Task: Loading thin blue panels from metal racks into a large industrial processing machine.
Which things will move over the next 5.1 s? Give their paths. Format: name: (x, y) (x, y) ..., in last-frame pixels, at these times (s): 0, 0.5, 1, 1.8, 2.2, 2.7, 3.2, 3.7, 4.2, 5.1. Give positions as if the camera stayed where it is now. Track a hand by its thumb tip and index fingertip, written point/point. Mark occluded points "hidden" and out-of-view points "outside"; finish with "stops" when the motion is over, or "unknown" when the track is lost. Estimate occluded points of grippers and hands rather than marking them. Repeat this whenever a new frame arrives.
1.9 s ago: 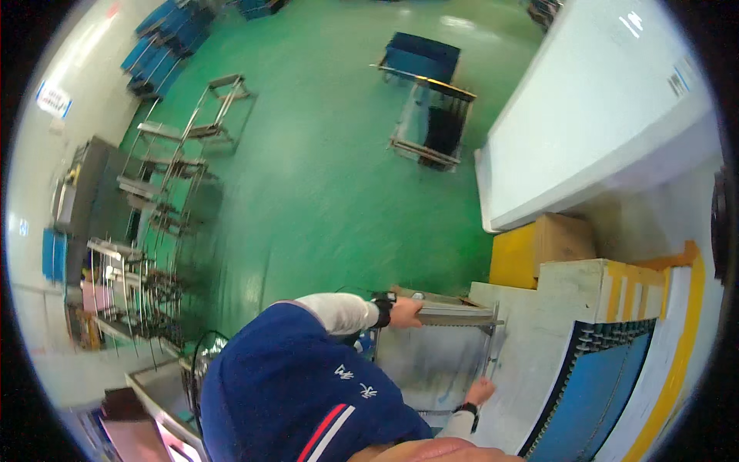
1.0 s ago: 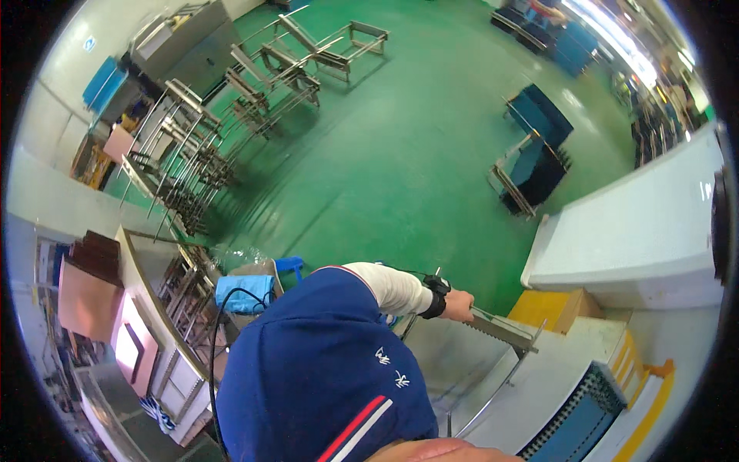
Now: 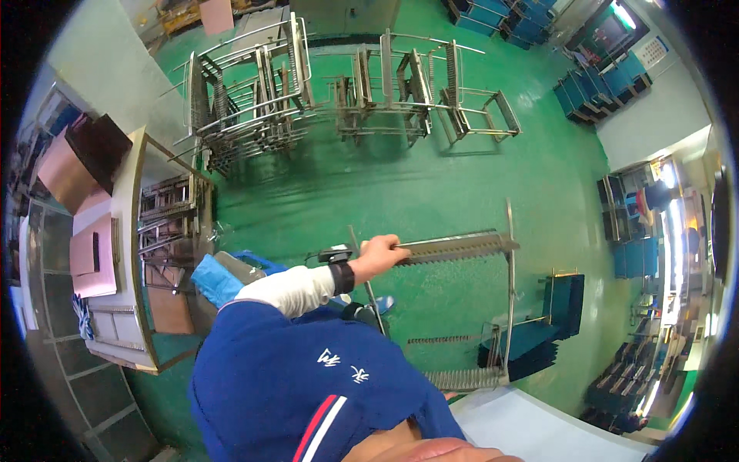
empty metal slotted rack: (445, 312) (468, 220) (500, 170) (538, 120) (538, 116) (523, 107) (495, 108) (487, 114) (482, 121) (481, 120)
left hand: (408, 252)/(394, 254) (422, 183)/(417, 191) (453, 127)/(449, 134) (524, 71)/(519, 75) (517, 78)/(515, 83) (492, 86)/(491, 91) (468, 101)/(470, 106) (462, 112)/(464, 117) (456, 122)/(453, 124) (455, 113)/(453, 115)
right hand: (464, 377)/(457, 370) (525, 298)/(515, 298) (551, 236)/(540, 243) (559, 167)/(551, 173) (570, 149)/(569, 158) (561, 117)/(563, 123) (528, 107)/(530, 111) (517, 109)/(517, 114) (515, 119)/(515, 121) (515, 127)/(516, 130)

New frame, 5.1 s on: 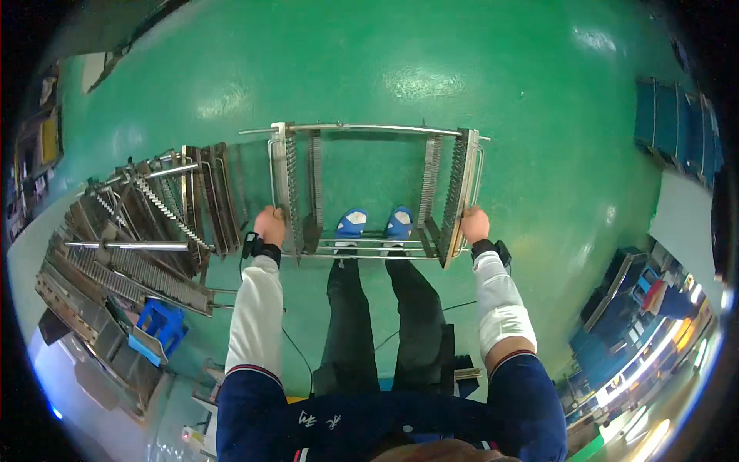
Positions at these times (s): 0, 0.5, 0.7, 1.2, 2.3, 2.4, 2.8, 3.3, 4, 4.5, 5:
empty metal slotted rack: (373, 191) (396, 173) stops
left hand: (281, 211)/(275, 216) (315, 259)/(306, 260) (322, 273)/(314, 276) (302, 283)/(294, 276) (468, 384)/(464, 378) (470, 385)/(466, 379) (480, 391)/(478, 387) (464, 409)/(462, 406) (469, 391)/(465, 388) (471, 373)/(465, 363) (470, 366)/(463, 357)
right hand: (466, 212)/(467, 216) (436, 304)/(438, 307) (422, 345)/(420, 347) (395, 367)/(390, 365) (366, 399)/(363, 397) (368, 400)/(365, 399) (405, 418)/(404, 416) (407, 414)/(404, 413) (424, 415)/(419, 413) (427, 404)/(422, 398) (427, 399)/(423, 393)

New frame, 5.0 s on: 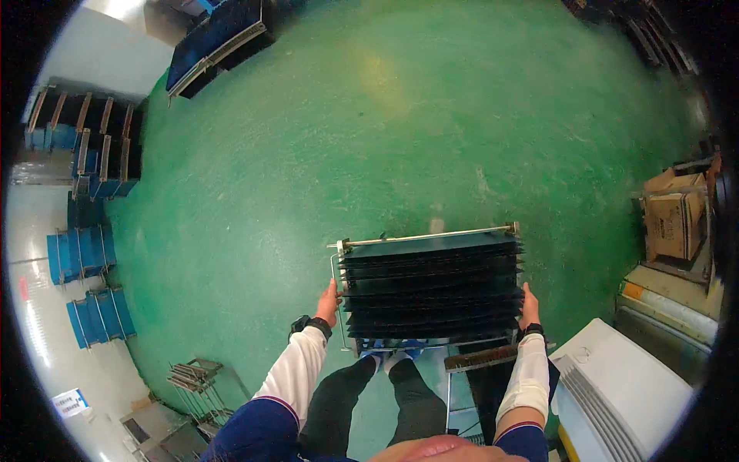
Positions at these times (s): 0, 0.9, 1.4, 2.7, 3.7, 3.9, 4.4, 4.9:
metal rack loaded with blue panels: (430, 289) (364, 340) outside outside outside outside hidden hidden
left hand: (332, 282)/(339, 287) (254, 318)/(263, 322) (174, 381)/(189, 383) unknown
right hand: (526, 284)/(519, 289) (494, 330)/(491, 341) (544, 456)/(543, 451) outside outside outside outside unknown

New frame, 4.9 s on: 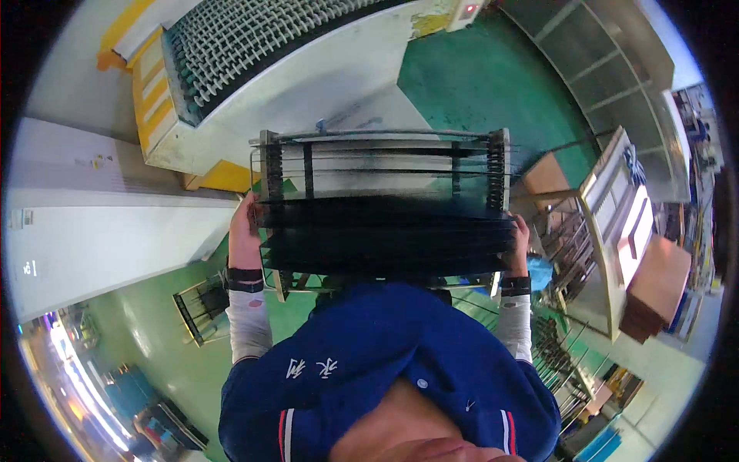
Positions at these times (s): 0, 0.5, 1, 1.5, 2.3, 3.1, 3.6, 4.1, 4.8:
metal rack loaded with blue panels: (385, 214) (351, 169) (350, 160) (343, 136) stops
thin blue panel: hidden hidden hidden hidden (336, 162) (287, 74) (255, 63) (245, 49) (227, 33)
thin blue panel: hidden hidden hidden hidden hidden (290, 73) (260, 61) outside outside
left hand: (249, 197)/(260, 196) (242, 200)/(247, 201) (258, 204)/(265, 204) (288, 256)/(289, 256) (300, 286)/(304, 282) (318, 184)/(326, 179) (253, 166)/(259, 155) (246, 126)/(249, 129) (219, 102)/(222, 102)
right hand: (508, 218)/(505, 214) (447, 119)/(443, 124) (429, 100)/(430, 107) (386, 153)/(380, 140) (378, 153)/(379, 151) (340, 40)/(336, 43) (296, 20)/(293, 25) (380, 6)/(375, 17) (372, 16)/(368, 24)

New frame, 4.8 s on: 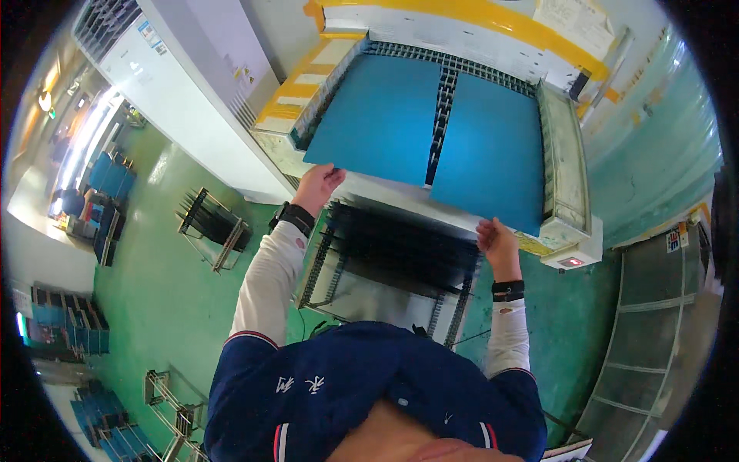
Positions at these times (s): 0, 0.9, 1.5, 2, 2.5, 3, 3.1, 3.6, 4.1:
thin blue panel: (381, 119) (384, 106) (362, 130) (384, 101) (393, 91) (398, 85) (397, 84) (389, 75) (389, 75)
thin blue panel: (491, 150) (488, 128) (469, 133) (481, 123) (483, 108) (484, 103) (486, 103) (466, 104) (466, 104)
left hand: (329, 164)/(331, 166) (364, 171)/(356, 157) (283, 194)/(274, 184) (383, 124)/(376, 105) (402, 138)/(396, 111) (407, 124)/(401, 100) unknown
right hand: (498, 218)/(488, 222) (479, 183)/(493, 166) (475, 172)/(486, 155) (478, 174)/(491, 157) (480, 162)/(493, 144) (480, 150)/(492, 133) (481, 150)/(493, 132) (462, 169)/(465, 154) (402, 279)/(399, 269)

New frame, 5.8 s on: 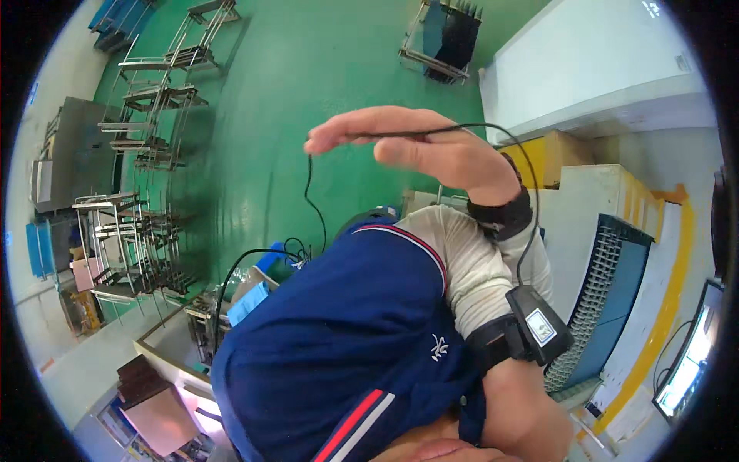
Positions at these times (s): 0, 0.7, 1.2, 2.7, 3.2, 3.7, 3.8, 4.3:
thin blue panel: hidden hidden hidden (511, 323) (509, 316) (507, 318) (512, 327) (574, 372)
left hand: (534, 435)/(546, 416) (489, 313)/(488, 303) (485, 248)/(482, 240) (519, 289)/(519, 289) (499, 208)/(500, 213) (483, 231)/(482, 236) (479, 235)/(478, 240) (495, 263)/(487, 267)
right hand: (379, 159)/(326, 135) (533, 349)/(501, 326) (471, 405)/(420, 443) (466, 338)/(473, 337) (461, 332)/(468, 331) (466, 322)/(466, 323) (468, 326)/(468, 328) (521, 381)/(516, 387)

